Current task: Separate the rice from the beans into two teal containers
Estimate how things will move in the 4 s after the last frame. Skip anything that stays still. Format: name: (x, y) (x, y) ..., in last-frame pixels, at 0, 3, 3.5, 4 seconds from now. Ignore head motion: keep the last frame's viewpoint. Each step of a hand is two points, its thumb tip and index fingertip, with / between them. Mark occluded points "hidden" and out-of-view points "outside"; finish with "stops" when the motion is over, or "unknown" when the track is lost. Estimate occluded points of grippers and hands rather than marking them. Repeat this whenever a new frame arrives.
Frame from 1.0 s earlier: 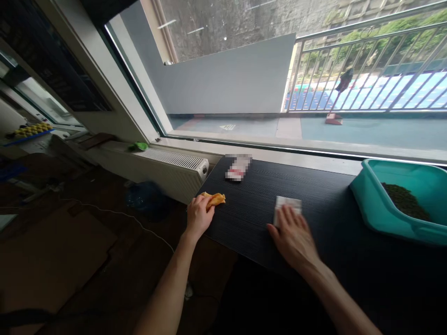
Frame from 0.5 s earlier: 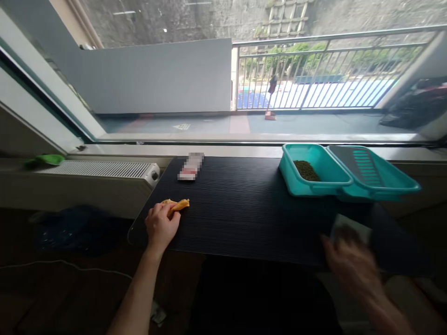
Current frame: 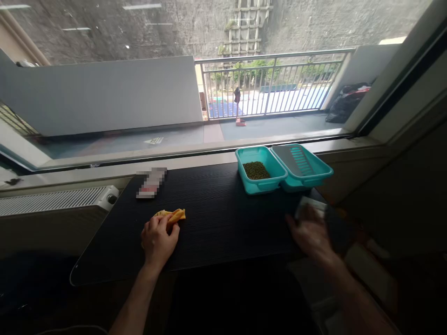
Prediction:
yellow cloth: (172, 216) (165, 224) (173, 222) (123, 233)
white paper tissue: (311, 209) (243, 209) (216, 211) (221, 189)
left hand: (174, 223)/(172, 216) (188, 212)/(186, 202) (159, 226)/(160, 221) (135, 231)/(126, 219)
right hand: (284, 219)/(288, 206) (244, 225)/(239, 212) (215, 228)/(215, 211) (215, 206)/(219, 192)

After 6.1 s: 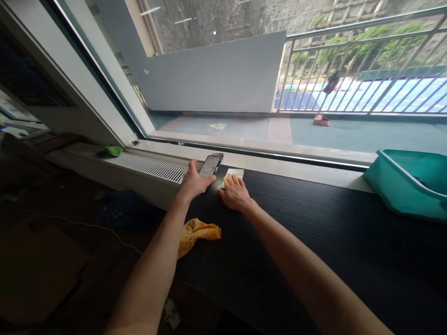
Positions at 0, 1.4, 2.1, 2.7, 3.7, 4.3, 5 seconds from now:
yellow cloth: (196, 234) (192, 232) (190, 229) (143, 242) (133, 245) (142, 238) (187, 245)
white paper tissue: (234, 176) (321, 211) outside (206, 215) (225, 246) (199, 250) (310, 311)
right hand: (225, 186)/(228, 176) (300, 226)/(301, 210) outside/(440, 294) (181, 251)/(188, 225) (200, 298)/(205, 257) (177, 301)/(177, 264) outside/(314, 319)

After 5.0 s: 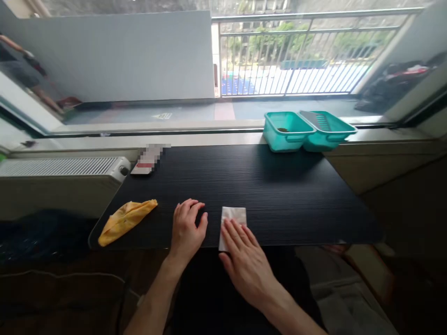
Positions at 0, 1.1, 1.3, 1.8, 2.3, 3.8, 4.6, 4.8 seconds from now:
white paper tissue: (233, 223) (306, 219) (322, 218) (317, 217) (291, 206) (298, 242) (339, 192) (323, 195)
left hand: (203, 209)/(204, 201) (212, 214)/(210, 205) (212, 214)/(210, 206) (223, 214)/(222, 205) (291, 202)/(288, 207) (285, 210)/(287, 207) (268, 201)/(269, 203) (251, 221)/(254, 214)

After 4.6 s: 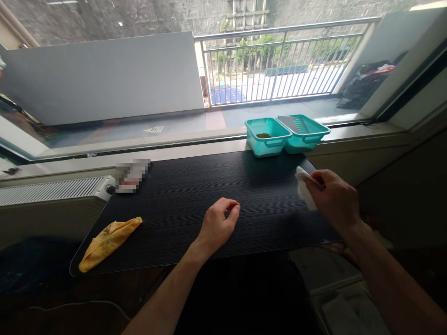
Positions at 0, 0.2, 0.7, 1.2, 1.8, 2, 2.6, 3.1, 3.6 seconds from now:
yellow cloth: (109, 242) (109, 242) (109, 242) (109, 242) (109, 242) (109, 242) (109, 242) (122, 227) (99, 229)
white paper tissue: (306, 188) (296, 192) (302, 172) (288, 163) (282, 179) (296, 192) (239, 195) (204, 157) (178, 172)
left hand: (239, 207)/(242, 208) (227, 229)/(231, 221) (211, 232)/(210, 215) (211, 234)/(211, 217) (211, 233)/(211, 217) (212, 233)/(211, 217) (198, 231)/(198, 216) (126, 231)/(118, 218) (93, 235)/(96, 229)
right hand: (294, 184)/(294, 185) (293, 202)/(289, 196) (274, 183)/(276, 175) (270, 171)/(274, 163) (273, 186)/(276, 175) (276, 204)/(280, 188) (234, 207)/(235, 191) (187, 169)/(190, 162) (157, 195)/(159, 183)

